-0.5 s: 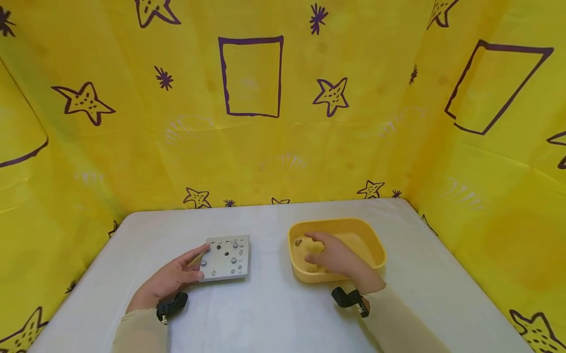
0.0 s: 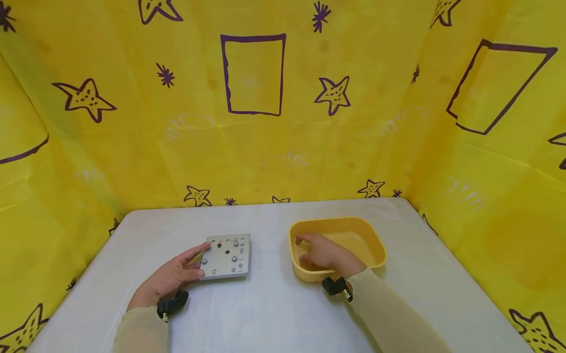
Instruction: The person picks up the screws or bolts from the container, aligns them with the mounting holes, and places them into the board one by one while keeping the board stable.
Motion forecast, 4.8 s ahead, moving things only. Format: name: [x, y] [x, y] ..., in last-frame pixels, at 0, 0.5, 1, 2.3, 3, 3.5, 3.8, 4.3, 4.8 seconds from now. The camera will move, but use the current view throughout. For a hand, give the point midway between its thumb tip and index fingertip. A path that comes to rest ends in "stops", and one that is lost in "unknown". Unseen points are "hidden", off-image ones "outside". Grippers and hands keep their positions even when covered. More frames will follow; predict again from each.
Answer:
small metal bolt: [298, 241] [297, 246] hidden [248, 233] [227, 250] stops
right hand: [295, 251] [294, 252] [299, 258] [241, 229] [222, 247] [220, 249] [220, 250] [227, 245] [254, 233]

